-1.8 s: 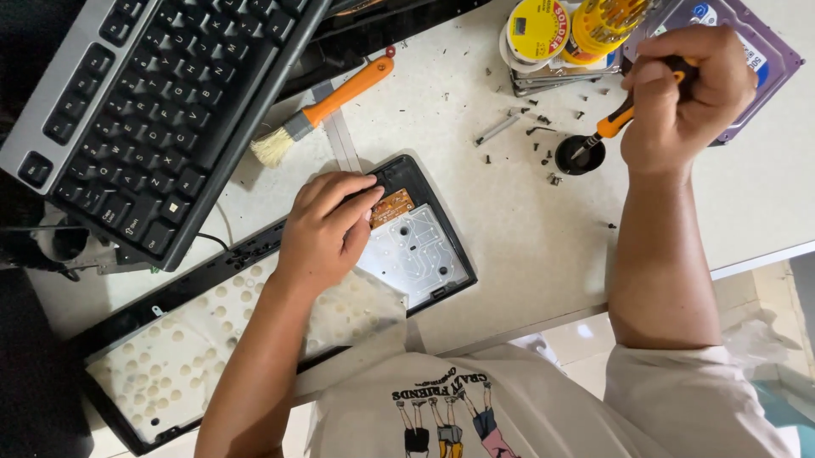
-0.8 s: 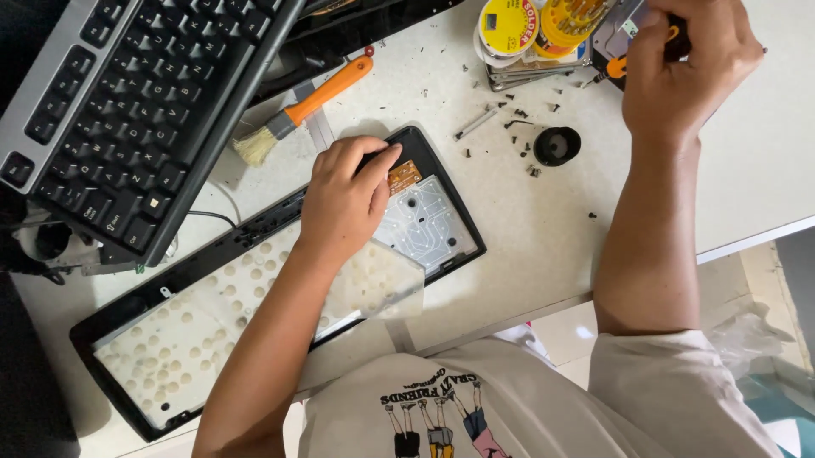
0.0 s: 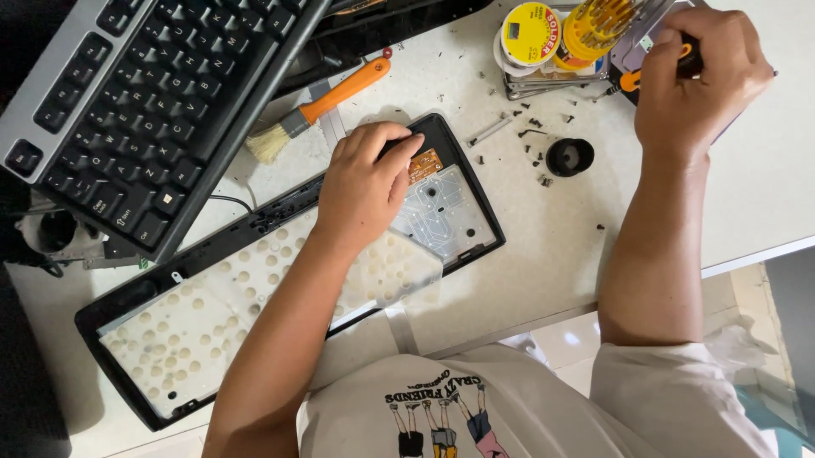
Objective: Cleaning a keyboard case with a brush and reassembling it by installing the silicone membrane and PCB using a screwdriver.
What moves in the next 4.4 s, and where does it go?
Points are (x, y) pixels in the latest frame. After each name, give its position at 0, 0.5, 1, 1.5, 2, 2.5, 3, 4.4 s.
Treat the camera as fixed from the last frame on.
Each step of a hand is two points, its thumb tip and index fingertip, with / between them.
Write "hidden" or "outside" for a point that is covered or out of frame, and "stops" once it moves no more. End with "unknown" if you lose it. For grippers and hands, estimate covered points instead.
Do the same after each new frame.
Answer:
orange and black screwdriver: (639, 76) (573, 109) (455, 154) (444, 157) (441, 161) (444, 161) (446, 157) (477, 133)
left hand: (401, 157)/(420, 137) (397, 161)/(420, 140) (373, 163)/(415, 144) (377, 165)/(420, 150) (378, 189)/(423, 166) (398, 187)/(390, 192) (404, 185)/(397, 186) (392, 180)/(402, 176)
right hand: (680, 39)/(666, 28) (621, 60)/(610, 62) (469, 128)/(472, 128) (456, 135)/(460, 133) (454, 141)/(454, 136) (460, 140)/(458, 137) (462, 137)/(459, 134) (473, 136)/(511, 81)

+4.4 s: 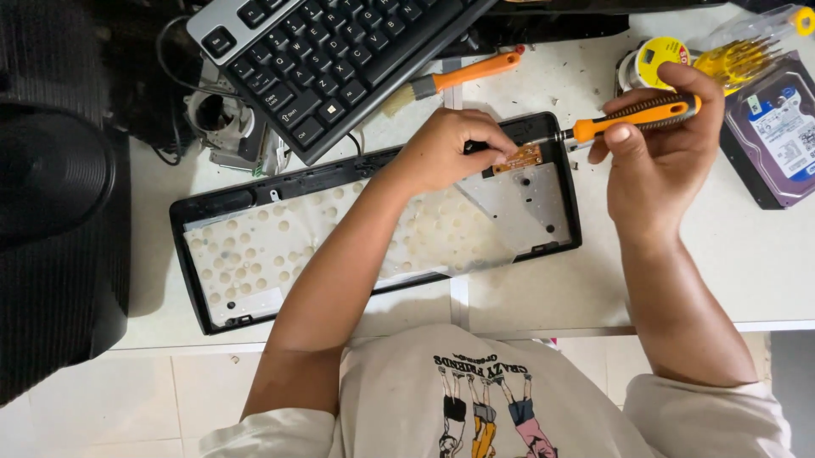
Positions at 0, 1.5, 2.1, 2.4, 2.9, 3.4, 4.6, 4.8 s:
orange and black screwdriver: (618, 121) (570, 154) (570, 153) (567, 153) (571, 154) (566, 156) (561, 157) (560, 158)
left hand: (502, 155)/(516, 153) (507, 159)/(519, 146) (504, 171)/(528, 140) (509, 170)/(528, 136) (507, 162)/(530, 134) (501, 161)/(531, 133) (496, 166)/(533, 138) (483, 162)/(532, 131)
right hand: (618, 121)/(666, 82) (570, 164)/(617, 119) (571, 158)/(609, 117) (568, 160)/(610, 114) (574, 160)/(619, 114) (567, 164)/(610, 120) (559, 167)/(595, 122) (557, 168)/(594, 122)

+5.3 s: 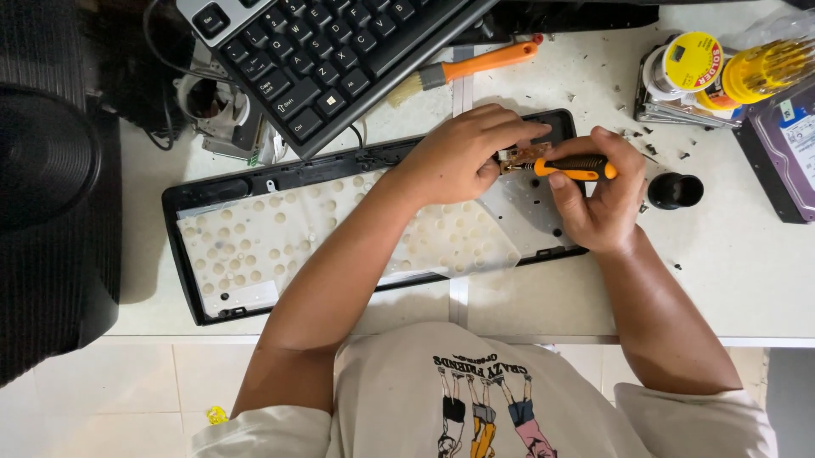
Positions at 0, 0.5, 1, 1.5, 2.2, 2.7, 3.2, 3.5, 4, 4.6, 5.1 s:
orange and black screwdriver: (564, 167) (559, 166) (545, 153) (532, 154) (533, 157) (535, 156) (536, 157) (539, 155) (542, 158) (536, 161) (546, 148)
left hand: (485, 150)/(545, 126) (497, 154)/(540, 140) (504, 167)/(518, 161) (521, 170)/(519, 164) (534, 184)/(537, 154) (531, 182)/(531, 157) (528, 171)/(532, 156) (529, 173)/(535, 154) (530, 172)/(535, 159) (525, 171)/(517, 171) (529, 159)/(530, 161)
right hand: (557, 176)/(597, 132) (549, 175)/(620, 120) (557, 168)/(567, 115) (545, 167)/(539, 132) (542, 165)/(546, 143) (534, 169)/(548, 144) (547, 165)/(550, 143) (543, 175)/(548, 142) (534, 190)/(555, 145) (525, 182)/(533, 148) (552, 157)/(557, 130)

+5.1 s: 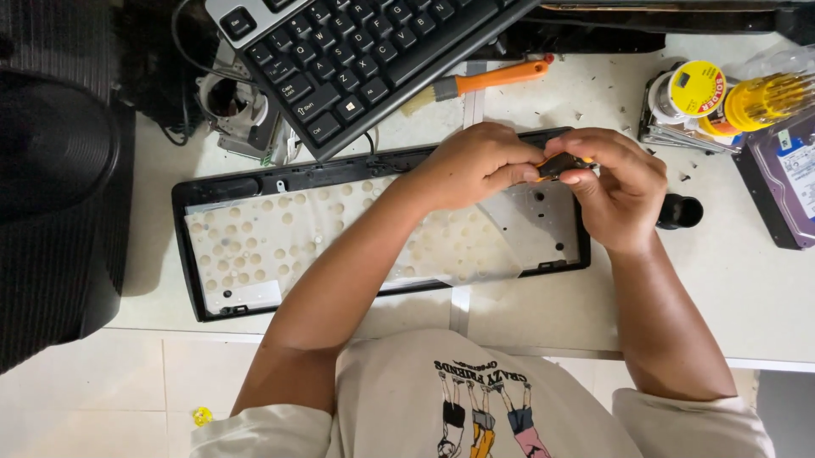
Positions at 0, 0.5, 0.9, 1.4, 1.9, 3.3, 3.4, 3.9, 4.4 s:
orange and black screwdriver: (556, 164) (557, 158) (556, 165) (546, 176) (548, 177) (532, 181) (535, 183) stops
left hand: (539, 174)/(538, 176) (509, 178)/(538, 162) (517, 188)/(525, 174) (507, 170)/(511, 174) (515, 164)/(514, 178) (512, 163)/(509, 177) (514, 162)/(510, 176) (515, 170)/(513, 178) (531, 183)/(524, 179)
right hand: (562, 173)/(568, 147) (577, 163)/(579, 121) (547, 178)/(576, 140) (561, 185)/(562, 160) (565, 205)/(557, 155) (533, 193)/(536, 171) (544, 199)/(533, 168) (535, 203)/(546, 174) (546, 185)/(543, 160)

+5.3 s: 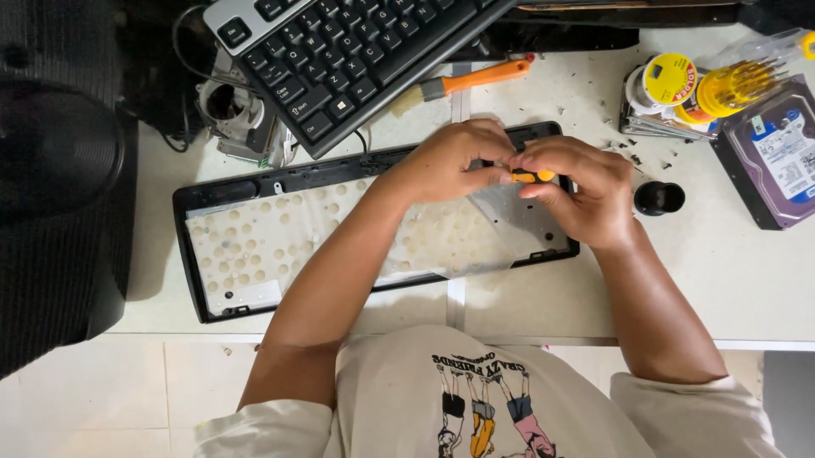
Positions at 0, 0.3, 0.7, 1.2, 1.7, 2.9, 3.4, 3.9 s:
orange and black screwdriver: (530, 176) (533, 163) (533, 175) (529, 176) (530, 164) (528, 174) (525, 174) (563, 157)
left hand: (517, 183)/(522, 172) (518, 179)/(519, 172) (516, 178)/(525, 167) (516, 173)/(540, 166) (519, 175)/(520, 178) (520, 183)/(518, 173) (521, 184)/(511, 179) (491, 145)/(534, 136)
right hand: (516, 191)/(524, 166) (547, 185)/(531, 133) (523, 197)/(533, 165) (546, 184)/(532, 167) (541, 188)/(536, 141) (515, 192)/(527, 161) (530, 179)/(526, 161) (600, 150)/(602, 135)

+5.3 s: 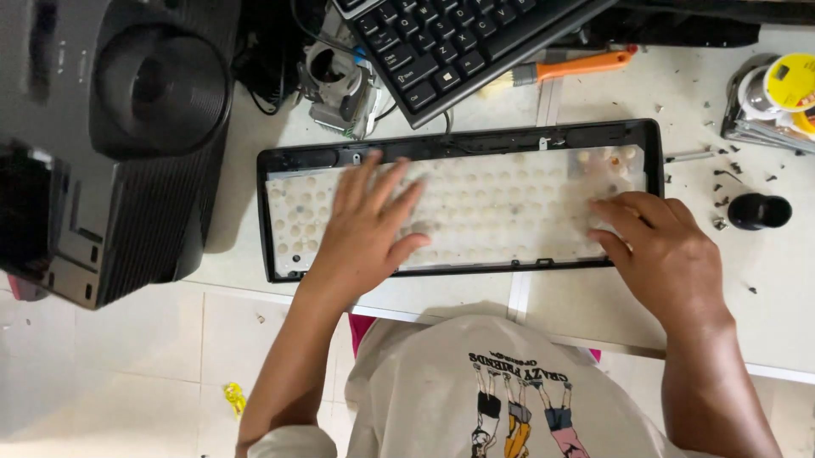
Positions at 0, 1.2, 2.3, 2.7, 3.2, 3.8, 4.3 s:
orange and black screwdriver: hidden hidden (763, 283) (772, 279) hidden hidden (720, 178)
black and silver keyboard top with keys: (465, 28) outside (481, 193) (466, 204) (470, 213) (482, 259) (468, 212)
left hand: (429, 236)/(425, 179) (422, 74)/(430, 59) (241, 264)/(251, 223) (179, 271)/(215, 188) (181, 277)/(167, 207) (225, 239)/(183, 198) (284, 174)/(260, 152)
right hand: (595, 228)/(596, 207) (605, 216)/(619, 187) (783, 240)/(760, 213) (734, 282)/(732, 267) (733, 296)/(784, 275) outside (672, 175)/(692, 157)

